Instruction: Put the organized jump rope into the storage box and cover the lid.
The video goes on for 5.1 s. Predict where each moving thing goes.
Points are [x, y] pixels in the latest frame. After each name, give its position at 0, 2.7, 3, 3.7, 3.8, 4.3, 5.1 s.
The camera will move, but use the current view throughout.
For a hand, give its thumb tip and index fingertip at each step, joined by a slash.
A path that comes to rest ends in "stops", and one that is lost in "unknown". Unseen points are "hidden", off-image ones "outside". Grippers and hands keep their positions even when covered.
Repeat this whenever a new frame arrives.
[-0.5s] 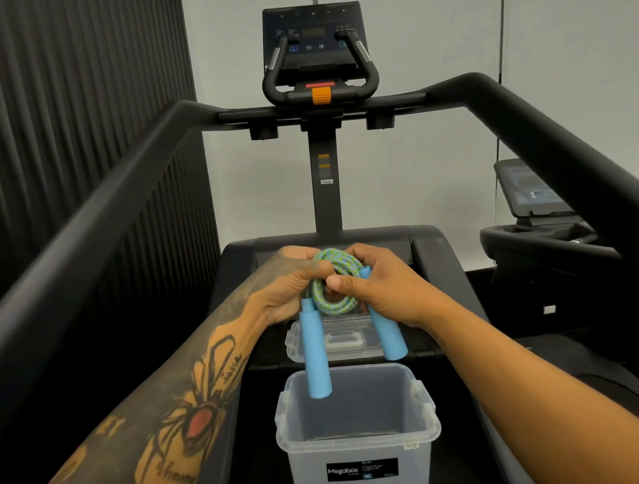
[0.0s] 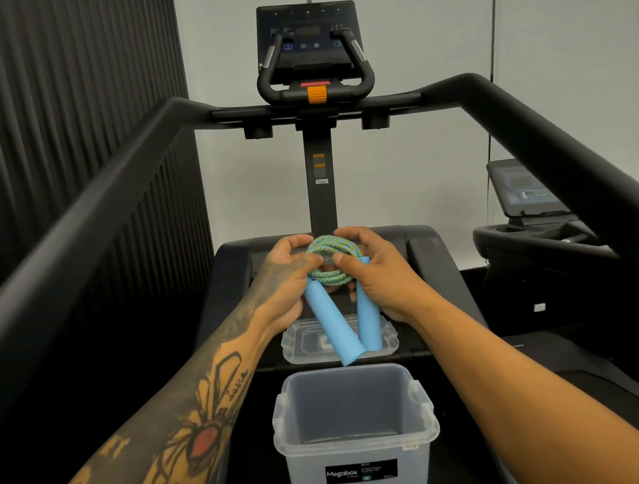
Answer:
green jump rope with blue handles: [335, 277] [354, 451] stops
clear plastic box lid: [329, 341] [329, 341] [329, 341] [338, 338] [338, 337] [339, 328] [347, 344]

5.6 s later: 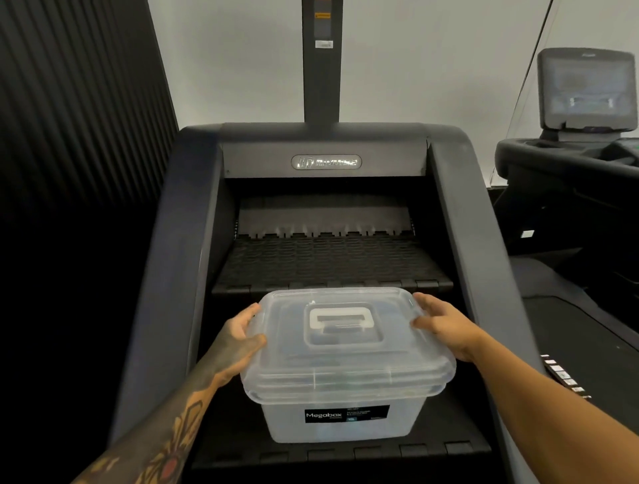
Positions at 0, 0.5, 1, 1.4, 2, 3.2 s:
left hand: [270, 341]/[271, 305] [268, 333]/[267, 305] [278, 330]/[273, 344] [271, 322]/[259, 330] [264, 321]/[258, 324] [300, 328]/[289, 303]
right hand: [409, 323]/[407, 298] [404, 316]/[404, 292] [404, 310]/[414, 316] [403, 308]/[411, 315] [403, 308]/[412, 316] [410, 312]/[416, 322]

